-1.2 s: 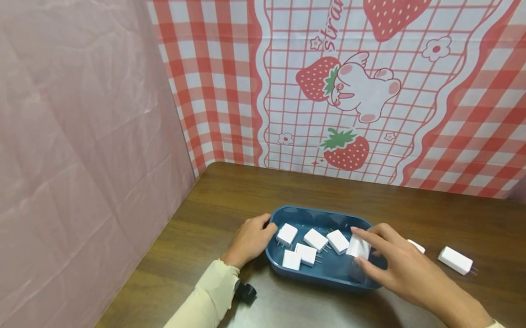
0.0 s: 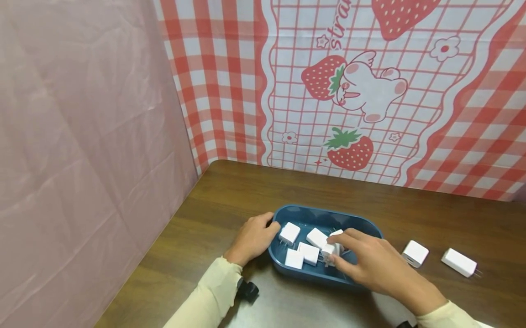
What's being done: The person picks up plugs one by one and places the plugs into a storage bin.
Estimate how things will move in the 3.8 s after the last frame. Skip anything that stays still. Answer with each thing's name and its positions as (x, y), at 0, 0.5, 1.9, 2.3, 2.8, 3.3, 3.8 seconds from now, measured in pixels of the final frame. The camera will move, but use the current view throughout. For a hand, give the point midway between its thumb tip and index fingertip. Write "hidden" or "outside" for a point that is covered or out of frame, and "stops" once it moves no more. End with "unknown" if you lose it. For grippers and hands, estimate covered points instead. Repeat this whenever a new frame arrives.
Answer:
white plug adapter: (330, 252) (323, 258) (326, 265) stops
right hand: (331, 251) (323, 256) (342, 254) (357, 258) (379, 264) (395, 275) (415, 285)

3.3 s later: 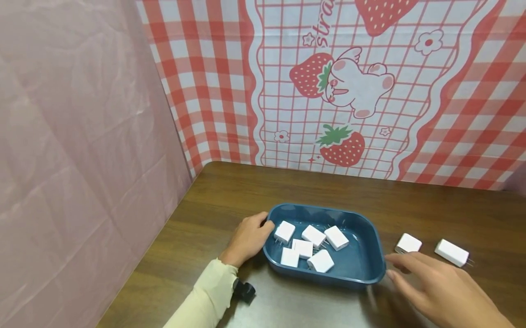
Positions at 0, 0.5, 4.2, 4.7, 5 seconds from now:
right hand: (388, 268) (408, 278) unknown

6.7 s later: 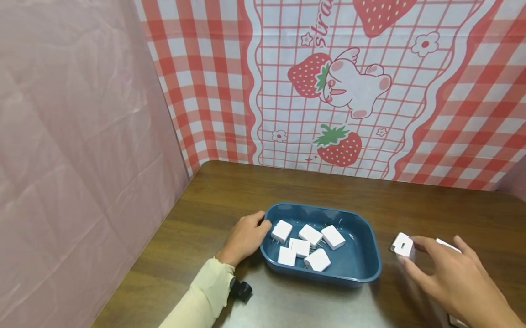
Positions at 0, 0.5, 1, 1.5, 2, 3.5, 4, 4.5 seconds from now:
white plug adapter: (404, 248) (394, 238) (377, 232) (358, 226) (340, 223) (303, 221) (295, 222) (289, 228)
right hand: (411, 252) (397, 238) (377, 231) (359, 224) (342, 222) (308, 222) (305, 220) (309, 221)

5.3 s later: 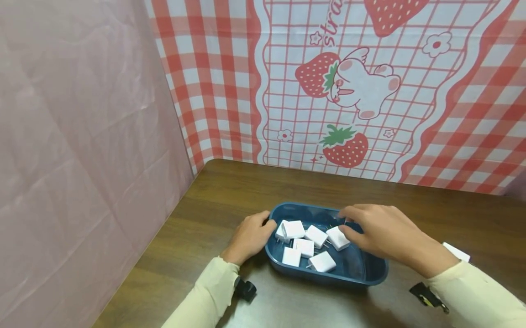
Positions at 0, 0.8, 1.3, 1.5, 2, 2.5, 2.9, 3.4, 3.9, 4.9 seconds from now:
white plug adapter: hidden (467, 321) (467, 321) (467, 321) (467, 321) (467, 321) (473, 321) (473, 323) (470, 319) (439, 293)
right hand: (343, 224) (378, 247) (404, 264) (415, 270) (437, 283) (446, 300) (450, 309) (455, 318) (454, 312) (431, 284)

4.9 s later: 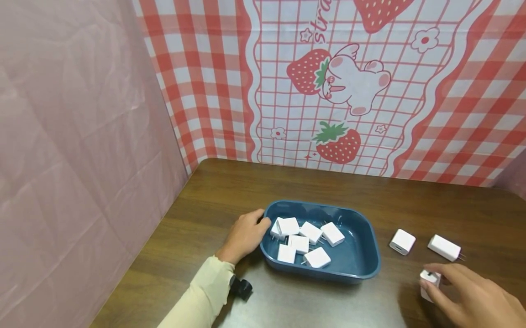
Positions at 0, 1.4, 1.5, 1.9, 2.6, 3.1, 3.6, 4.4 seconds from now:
white plug adapter: (430, 284) (384, 242) (381, 241) (367, 236) (346, 242) (340, 247) (337, 250) (337, 254)
right hand: (423, 276) (383, 235) (380, 234) (365, 229) (344, 236) (336, 242) (333, 243) (337, 239)

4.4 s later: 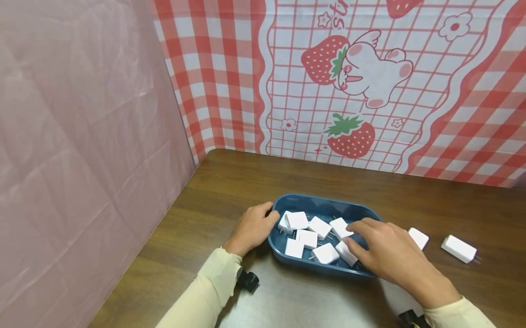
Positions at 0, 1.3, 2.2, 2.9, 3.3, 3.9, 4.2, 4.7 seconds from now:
right hand: (348, 237) (400, 239) (430, 250) (449, 249) (459, 244) stops

